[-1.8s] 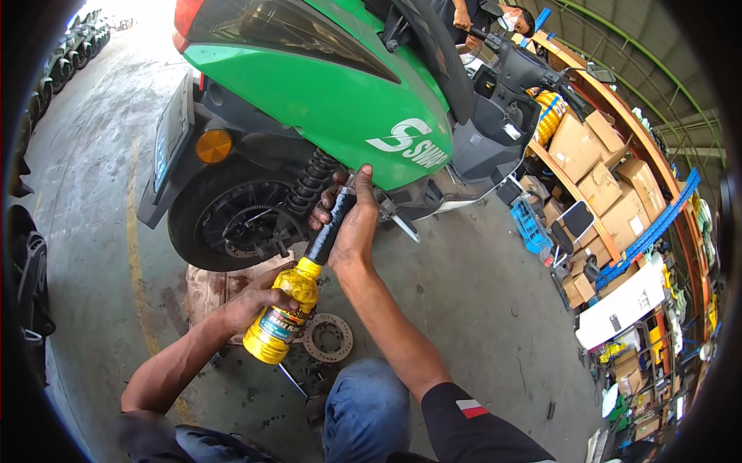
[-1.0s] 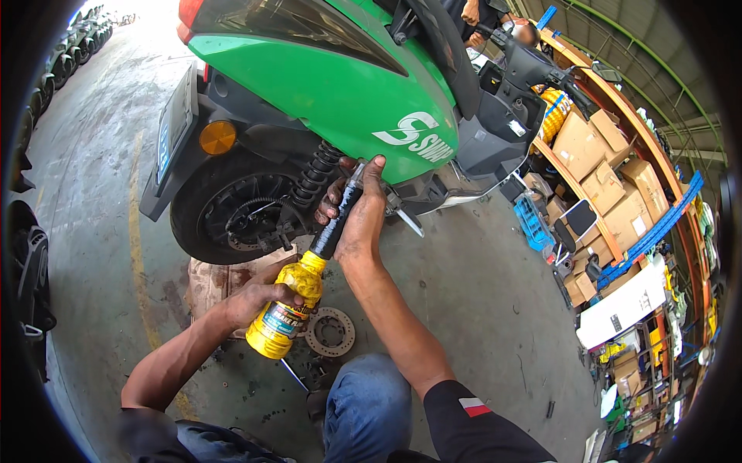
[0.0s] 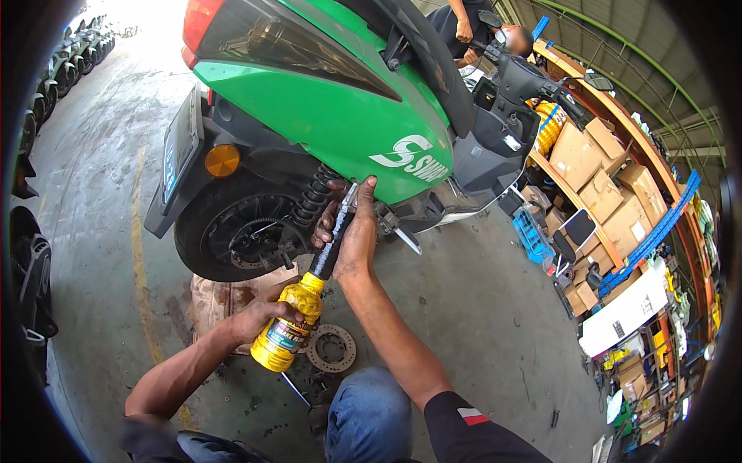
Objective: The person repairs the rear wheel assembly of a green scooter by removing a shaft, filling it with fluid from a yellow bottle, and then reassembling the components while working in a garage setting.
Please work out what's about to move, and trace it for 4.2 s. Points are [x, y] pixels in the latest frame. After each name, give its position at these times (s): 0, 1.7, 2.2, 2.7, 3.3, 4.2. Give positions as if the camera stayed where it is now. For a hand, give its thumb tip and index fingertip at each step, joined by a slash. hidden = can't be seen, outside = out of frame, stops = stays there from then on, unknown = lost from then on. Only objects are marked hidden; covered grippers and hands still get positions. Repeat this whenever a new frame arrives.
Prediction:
yellow brake fluid bottle: [288, 324] [290, 322] [289, 323] [275, 316] [262, 315] [261, 316]
left hand: [293, 317]/[311, 290] [295, 321]/[307, 284] [295, 318]/[304, 285] [290, 315]/[294, 271] stops
right hand: [381, 182]/[332, 193] [376, 183]/[321, 190] [377, 191]/[331, 183] [378, 183]/[346, 197] [405, 185]/[360, 196] [386, 188]/[354, 177]

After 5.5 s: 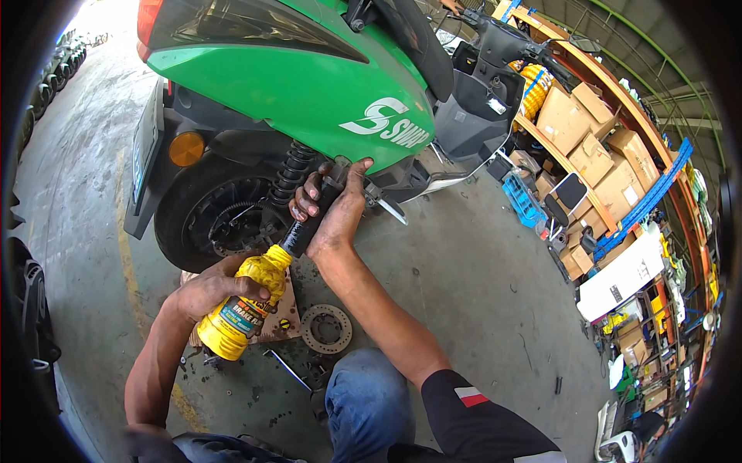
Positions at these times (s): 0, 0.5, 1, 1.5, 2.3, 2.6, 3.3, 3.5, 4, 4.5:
yellow brake fluid bottle: [243, 306] [245, 304] [246, 304] [248, 305] [252, 309] [256, 302] [265, 299] [263, 297] [269, 316] [282, 389]
black syringe with clear tube: [313, 216] [314, 216] [312, 214] [315, 215] [330, 212] [344, 208] [371, 199] [371, 200] stops
left hand: [259, 296]/[267, 261] [261, 296]/[265, 257] [260, 294]/[269, 264] [265, 295]/[270, 261] [276, 316]/[286, 269] [283, 316]/[285, 266] [288, 321]/[285, 269] [288, 320]/[283, 268] [283, 342]/[286, 301] [277, 406]/[295, 383]
right hand: [377, 162]/[324, 171] [384, 163]/[322, 171] [372, 161]/[322, 161] [377, 159]/[325, 143] [408, 159]/[337, 135] [430, 164]/[365, 135] [442, 162]/[397, 153] [432, 166]/[395, 160] [420, 177]/[390, 177] [418, 185]/[389, 183]

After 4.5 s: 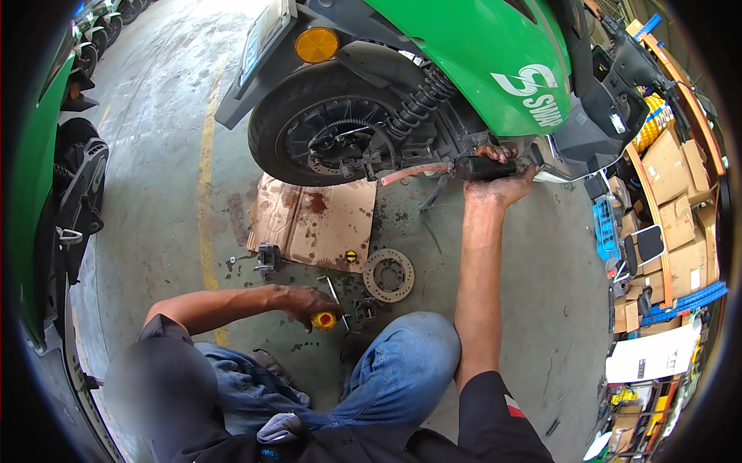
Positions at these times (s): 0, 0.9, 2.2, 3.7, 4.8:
black syringe with clear tube: [487, 168] [467, 164] [376, 225] stops
left hand: [309, 334]/[338, 318] [396, 211]/[389, 162] [333, 146]/[348, 146] stops
right hand: [539, 167]/[514, 154] [524, 169]/[499, 156] [383, 248]/[390, 222] [378, 252]/[389, 227] [377, 258]/[382, 233]

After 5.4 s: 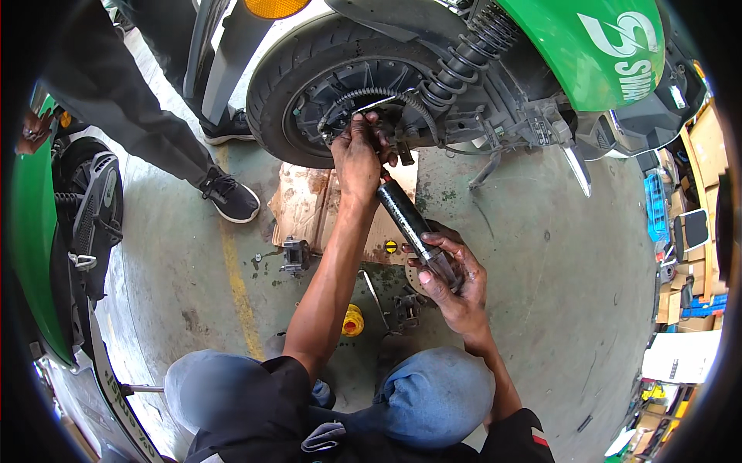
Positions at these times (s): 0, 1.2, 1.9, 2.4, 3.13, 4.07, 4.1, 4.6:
black syringe with clear tube: [412, 226] [407, 227] [400, 236] [401, 232] [407, 235] [401, 230] stops
left hand: [359, 115]/[379, 119] [370, 116]/[383, 120] [375, 120]/[391, 126] [375, 120]/[388, 125] [375, 120]/[390, 126] [383, 127]/[387, 128] stops
right hand: [423, 273]/[426, 240] [395, 177]/[388, 203] [373, 165]/[385, 201] [388, 166]/[394, 195] [410, 105]/[427, 101] [395, 165]/[385, 198] [393, 165]/[383, 199] [392, 165]/[391, 202]

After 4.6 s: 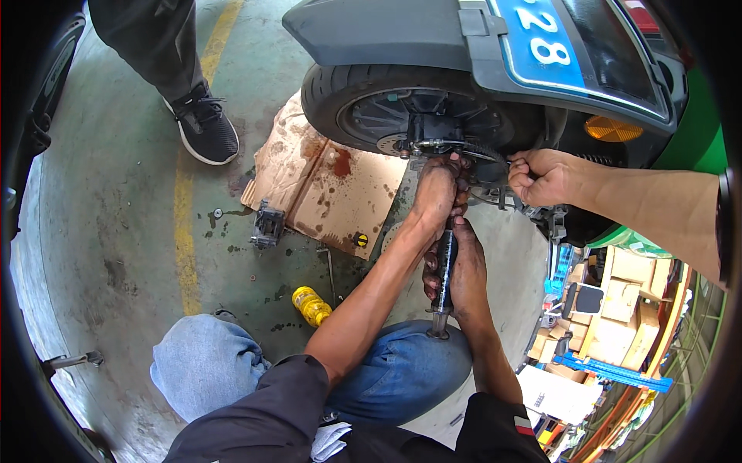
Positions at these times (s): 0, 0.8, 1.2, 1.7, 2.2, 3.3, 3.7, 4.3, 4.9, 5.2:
left hand: [457, 165]/[466, 169] [463, 162]/[474, 171] [467, 167]/[468, 183] [443, 135]/[443, 121] [460, 155]/[472, 170] [461, 149]/[473, 166] [463, 155]/[471, 168] [456, 160]/[463, 170] [456, 152]/[460, 167] [455, 158]/[462, 167]
right hand: [467, 217]/[443, 241] [469, 217]/[443, 238] [473, 218]/[446, 246] [467, 214]/[439, 245] [473, 217]/[446, 247] [482, 157]/[500, 142] [470, 115]/[466, 119] [519, 162]/[507, 164] [513, 175]/[508, 161] [510, 181]/[506, 160]

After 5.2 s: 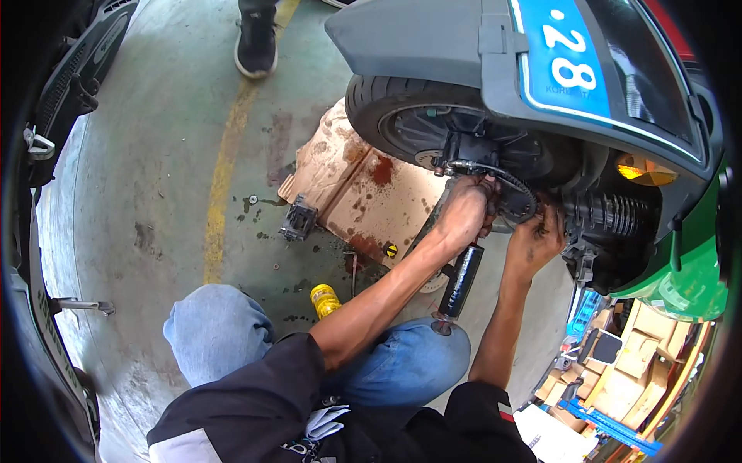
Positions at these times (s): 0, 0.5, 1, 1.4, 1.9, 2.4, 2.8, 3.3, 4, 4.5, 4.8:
black syringe with clear tube: [460, 281] [461, 280] [466, 297] [402, 265] [367, 265] [354, 318] [359, 328] [351, 308] [422, 324] [416, 333] [403, 334]
left hand: [490, 184]/[496, 194] [491, 174]/[494, 189] [489, 181]/[495, 202] [414, 159]/[414, 175] [365, 160]/[372, 171] [368, 222]/[376, 236] [406, 251]/[407, 260] [361, 225]/[370, 234] [345, 301]/[357, 299] [345, 314]/[357, 312] [334, 312]/[353, 312]
right hand: [541, 215]/[541, 193] [514, 261]/[519, 243] [475, 292]/[462, 279] [428, 268]/[413, 260] [376, 321]/[383, 276] [361, 344]/[364, 311] [362, 339]/[366, 315] [351, 339]/[357, 308] [434, 336]/[437, 312] [429, 346]/[424, 336] [418, 346]/[411, 343]

